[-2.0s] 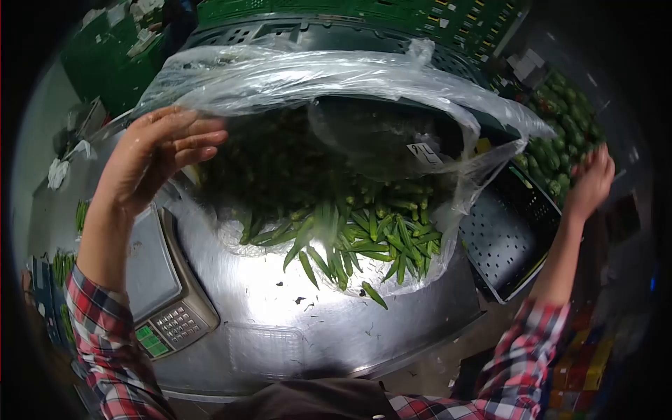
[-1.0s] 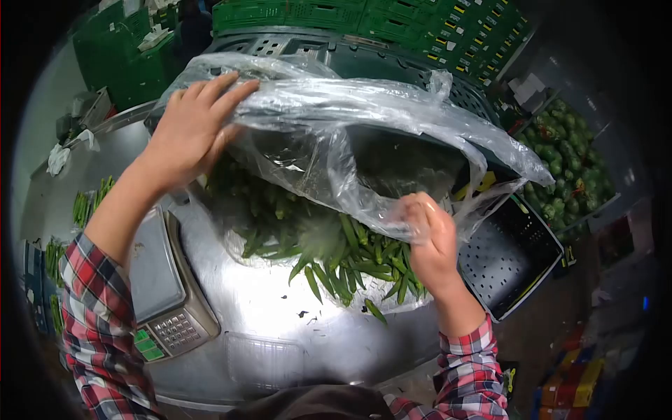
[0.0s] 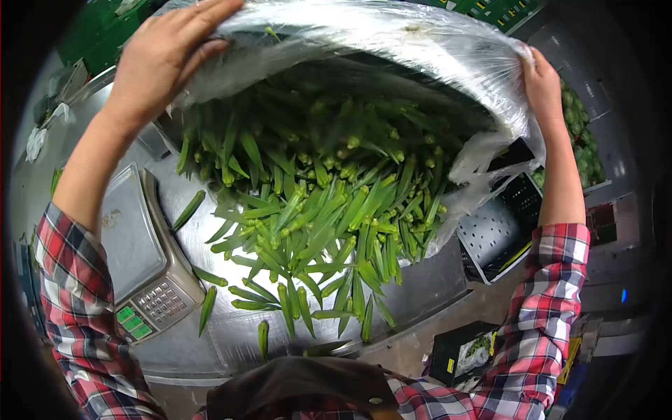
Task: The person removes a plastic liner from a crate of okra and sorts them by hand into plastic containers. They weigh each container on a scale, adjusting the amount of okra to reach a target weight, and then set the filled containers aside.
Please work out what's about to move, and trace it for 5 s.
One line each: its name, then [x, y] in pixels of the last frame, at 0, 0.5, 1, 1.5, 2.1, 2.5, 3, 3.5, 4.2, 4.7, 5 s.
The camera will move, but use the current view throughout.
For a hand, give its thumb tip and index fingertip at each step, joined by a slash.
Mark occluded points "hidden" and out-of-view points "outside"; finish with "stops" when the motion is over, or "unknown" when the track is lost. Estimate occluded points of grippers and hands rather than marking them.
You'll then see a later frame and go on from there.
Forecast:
dark plastic crate of okra: [346, 89] [334, 99] [351, 83] [363, 122] stops
clear plastic liner: [399, 52] [457, 116] [466, 115] [463, 150] stops
handful of okra pods: hidden hidden hidden hidden hidden hidden hidden [320, 327] [334, 331] [334, 326] [301, 326]
left hand: [210, 47]/[239, 0] [160, 35]/[173, 16] outside [274, 270]/[271, 251] [354, 320]/[359, 319] [341, 322]/[347, 320] [343, 327]/[348, 324] [332, 317]/[336, 311] [338, 315]/[345, 303] [335, 315]/[343, 304] [314, 330]/[314, 304]
right hand: [523, 47]/[522, 43] [509, 57]/[502, 60] [505, 79]/[503, 69] [398, 262]/[406, 260] [372, 257]/[376, 257] [437, 261]/[435, 258] [386, 261]/[392, 260] [372, 267]/[384, 266] [374, 304]/[378, 301] [374, 310]/[377, 311] [367, 289]/[375, 274]

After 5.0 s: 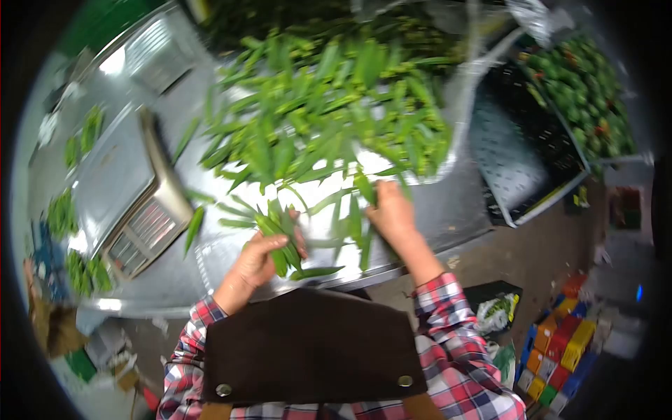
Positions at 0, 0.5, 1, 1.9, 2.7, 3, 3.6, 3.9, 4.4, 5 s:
handful of okra pods: [279, 239] [247, 260] [231, 287] [221, 278] [221, 278] [221, 278] [221, 278] [221, 278] hidden hidden
handful of okra pods: hidden hidden hidden [194, 280] [203, 235] [189, 239] [219, 248] [208, 253] hidden hidden
handful of okra pods: hidden hidden hidden hidden hidden [209, 116] [191, 147] [186, 136] [203, 254] [205, 260]
left hand: [287, 240]/[294, 212] [254, 275]/[236, 247] [217, 295]/[211, 276] [176, 256]/[190, 249] [192, 224]/[202, 212] [187, 248]/[194, 232] [218, 270]/[208, 238] [174, 264]/[169, 250] [185, 272]/[178, 256] [188, 274]/[178, 259]
right hand: [368, 207]/[378, 190] [400, 223]/[415, 199] [262, 277]/[250, 257] [201, 205]/[207, 197] [217, 149]/[220, 137] [207, 117]/[201, 109] [183, 139]/[177, 138] [195, 143]/[183, 124] [212, 269]/[208, 247] [224, 248]/[228, 234]

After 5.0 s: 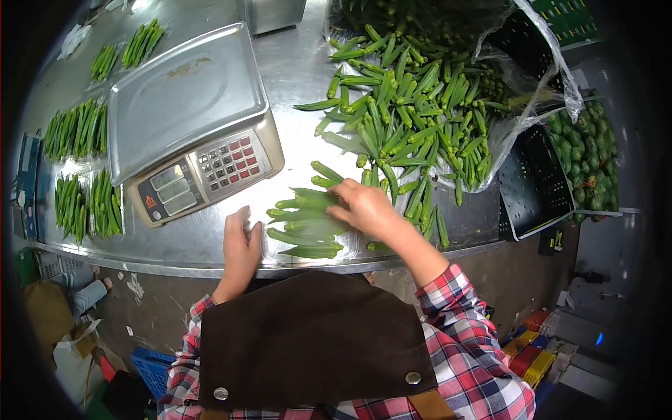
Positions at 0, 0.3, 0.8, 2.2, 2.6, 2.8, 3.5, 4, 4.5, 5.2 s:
clear plastic container: [307, 229] [307, 229] [315, 224] [183, 104] [183, 104] [183, 104] [140, 113] [39, 199] [48, 207] [49, 205]
pair of okra pods: hidden hidden [327, 175] [329, 187] [332, 195] [341, 200] stops
left hand: [260, 228]/[251, 209] [295, 211]/[299, 192] [268, 231]/[261, 208] [258, 255]/[261, 244] [192, 229]/[201, 224] [130, 180]/[135, 176] [109, 162]/[117, 146] [45, 226]/[42, 224] [51, 222]/[51, 220] [36, 228]/[34, 223]
right hand: [335, 204]/[340, 191] [356, 234]/[369, 231] [366, 234]/[368, 229] [334, 202]/[342, 186] [338, 198]/[346, 189] [314, 158]/[319, 151] [193, 100]/[195, 91] [177, 77]/[180, 60] outside outside

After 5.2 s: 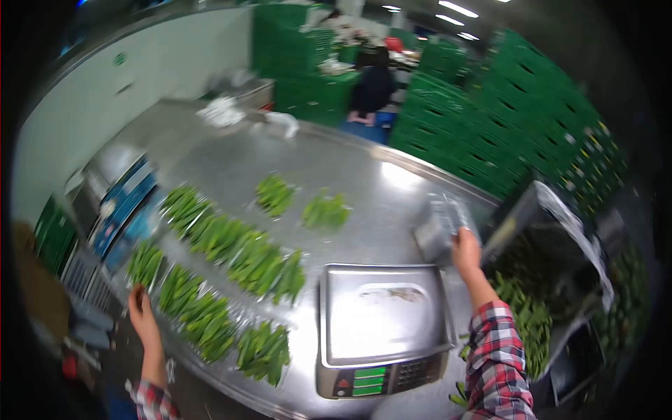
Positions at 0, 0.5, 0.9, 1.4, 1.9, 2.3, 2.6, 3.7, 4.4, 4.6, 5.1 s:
clear plastic container: [449, 218] outside [432, 412] stops
left hand: [143, 295]/[138, 285] outside/[435, 415] outside [455, 418]/[451, 413] [457, 402]/[454, 396] [445, 404]/[446, 403] [456, 403]/[453, 396] outside/[445, 417] [485, 395]/[483, 396] [487, 396]/[486, 399] [499, 397]/[499, 395]
right hand: [455, 240]/[459, 237] [454, 419]/[455, 415] outside/[467, 419] [482, 407]/[482, 405] [474, 388]/[476, 386] [465, 400]/[469, 398] [479, 401]/[481, 399] [458, 411]/[462, 404] [491, 397]/[493, 394] [506, 395]/[510, 395] [505, 392]/[508, 393]

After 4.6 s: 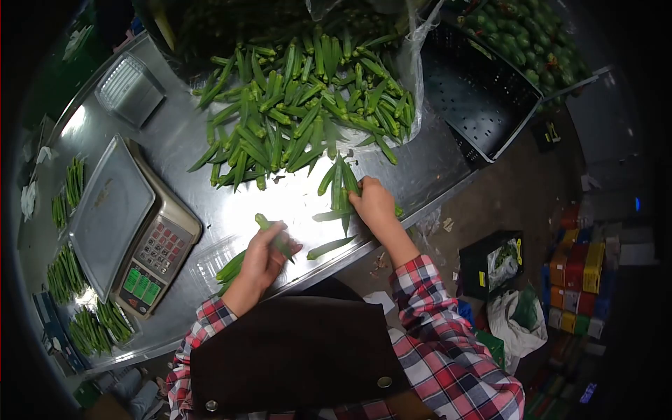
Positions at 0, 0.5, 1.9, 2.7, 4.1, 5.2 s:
handful of okra pods: [275, 235] [304, 228] [278, 219] [233, 260] [230, 260] hidden
left hand: [275, 222]/[284, 225] [305, 212]/[317, 204] [281, 213]/[288, 211] [239, 272]/[222, 243] [241, 299]/[227, 266] [228, 291]/[209, 269]
right hand: [351, 191]/[363, 187] [348, 186]/[361, 183] [293, 193]/[289, 201] [330, 185]/[327, 172] [334, 218]/[328, 208] [250, 272]/[240, 262]

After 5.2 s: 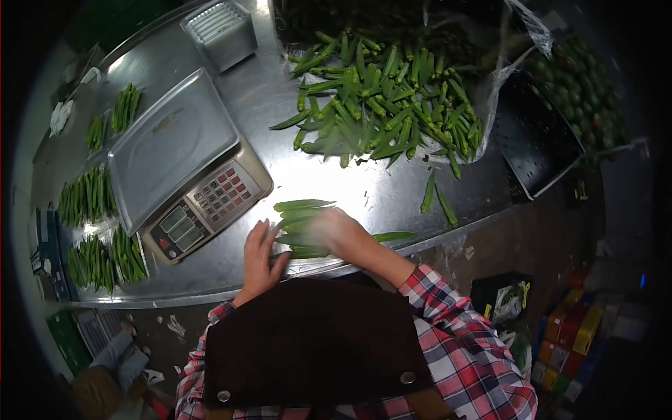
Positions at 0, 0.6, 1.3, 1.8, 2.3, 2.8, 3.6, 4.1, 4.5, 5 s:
clear plastic container: [304, 231] [304, 231] [303, 226] [200, 152] [197, 151] [197, 151] [219, 143] [111, 182] [64, 274] [73, 277]
single okra pod: [445, 206] [445, 206] [445, 206] [445, 206] [442, 201] [305, 172] hidden hidden hidden hidden
left hand: [285, 255]/[274, 228] [268, 252]/[256, 233] [266, 255]/[255, 235] [225, 249]/[222, 235] [275, 251]/[276, 242] [271, 251]/[272, 241] [149, 180]/[146, 166] [92, 233]/[96, 219] [68, 295]/[67, 294] [74, 294]/[77, 295]
right hand: [318, 240]/[312, 228] [408, 206]/[412, 197] [357, 220]/[358, 218] [249, 137]/[249, 136] [448, 206]/[458, 204] [324, 187]/[323, 167] [248, 160]/[250, 156] [111, 172]/[120, 165] [123, 150]/[132, 150] [137, 107]/[140, 110]

